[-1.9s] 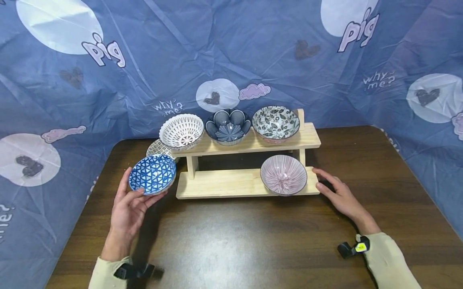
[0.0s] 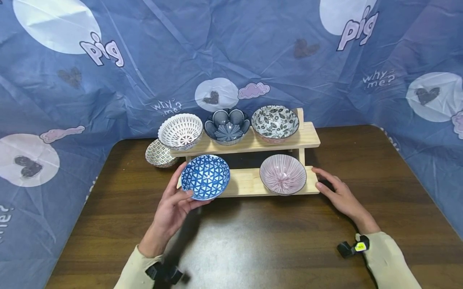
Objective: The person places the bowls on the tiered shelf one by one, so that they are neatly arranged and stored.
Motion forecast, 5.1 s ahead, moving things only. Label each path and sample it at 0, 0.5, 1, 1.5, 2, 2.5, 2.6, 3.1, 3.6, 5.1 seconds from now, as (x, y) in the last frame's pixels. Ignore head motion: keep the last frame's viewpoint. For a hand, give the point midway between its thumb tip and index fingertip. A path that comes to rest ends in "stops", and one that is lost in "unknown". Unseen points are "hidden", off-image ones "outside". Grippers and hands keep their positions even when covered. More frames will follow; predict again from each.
blue bowl with white triangle pattern: (205, 177) (218, 178) (226, 178) (233, 178) stops
left hand: (189, 175) (201, 176) (210, 176) (216, 176) (217, 175) (215, 174) (213, 174) (200, 173) (185, 177) (144, 170)

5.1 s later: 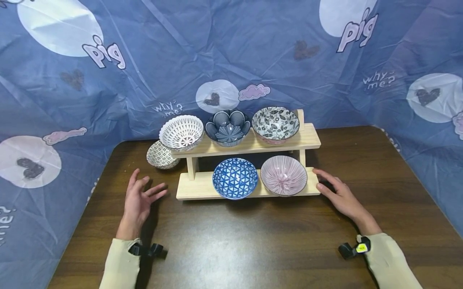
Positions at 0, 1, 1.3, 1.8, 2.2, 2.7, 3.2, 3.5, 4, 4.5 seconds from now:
cream bowl with gray lattice pattern: (163, 154) (163, 154) (163, 154) (163, 154) (163, 154) (160, 158) (155, 163) (152, 166) (147, 171) (150, 177)
left hand: (145, 171) (155, 160) (156, 157) (156, 157) (155, 157) (151, 160) (146, 165) (143, 166) (137, 173) (138, 178)

